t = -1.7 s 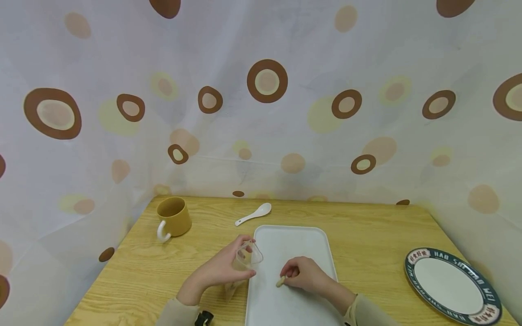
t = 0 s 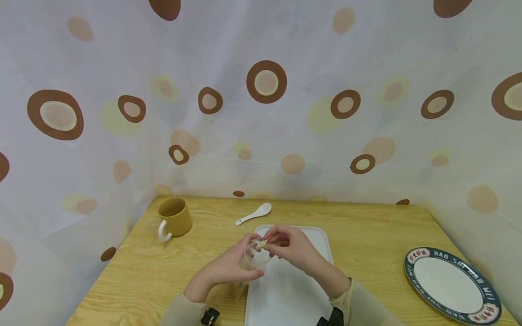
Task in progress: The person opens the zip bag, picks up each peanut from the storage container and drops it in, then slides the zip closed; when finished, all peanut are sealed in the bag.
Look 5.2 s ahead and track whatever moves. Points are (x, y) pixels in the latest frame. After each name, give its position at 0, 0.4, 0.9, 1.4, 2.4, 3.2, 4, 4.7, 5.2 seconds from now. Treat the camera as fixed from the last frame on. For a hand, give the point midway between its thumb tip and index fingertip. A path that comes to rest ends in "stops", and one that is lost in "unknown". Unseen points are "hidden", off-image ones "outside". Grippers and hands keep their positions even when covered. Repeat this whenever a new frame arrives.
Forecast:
clear zip bag with peanuts: (250, 266) (249, 264) (250, 264) (254, 261) (266, 255) (285, 257) (285, 256) (288, 259) (285, 260)
left hand: (269, 250) (268, 249) (268, 247) (271, 242) (265, 232) (275, 241) (278, 237) (280, 243) (282, 242)
right hand: (270, 241) (270, 245) (267, 251) (267, 258) (288, 242) (304, 232) (304, 237) (302, 237) (299, 241)

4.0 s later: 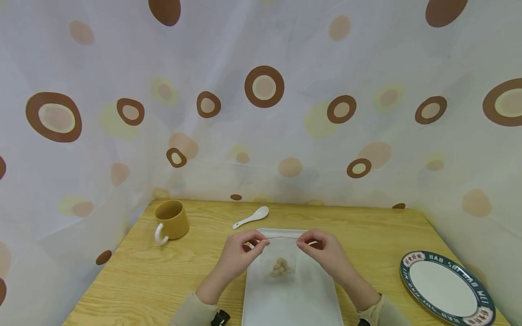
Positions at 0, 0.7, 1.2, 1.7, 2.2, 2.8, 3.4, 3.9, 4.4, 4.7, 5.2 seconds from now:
clear zip bag with peanuts: (282, 259) (285, 262) (282, 263) (281, 265) (281, 267) (281, 269) (282, 271) (283, 266) (281, 261) (283, 266) (274, 262)
left hand: (275, 240) (277, 245) (279, 245) (281, 247) (283, 247) (284, 247) (287, 249) (281, 243) (276, 239) (272, 232) (272, 242)
right hand: (301, 240) (299, 240) (296, 244) (292, 246) (290, 246) (292, 246) (290, 249) (299, 247) (290, 251) (291, 251) (286, 241)

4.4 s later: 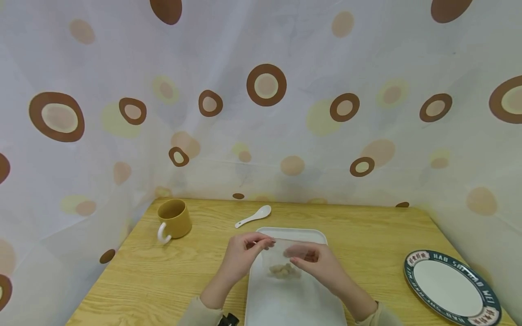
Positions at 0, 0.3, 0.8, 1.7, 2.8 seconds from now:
clear zip bag with peanuts: (284, 261) (286, 265) (276, 261) (221, 277) (216, 282)
left hand: (279, 239) (275, 231) (274, 242) (221, 255) (212, 258)
right hand: (292, 250) (293, 250) (289, 240) (242, 254) (249, 251)

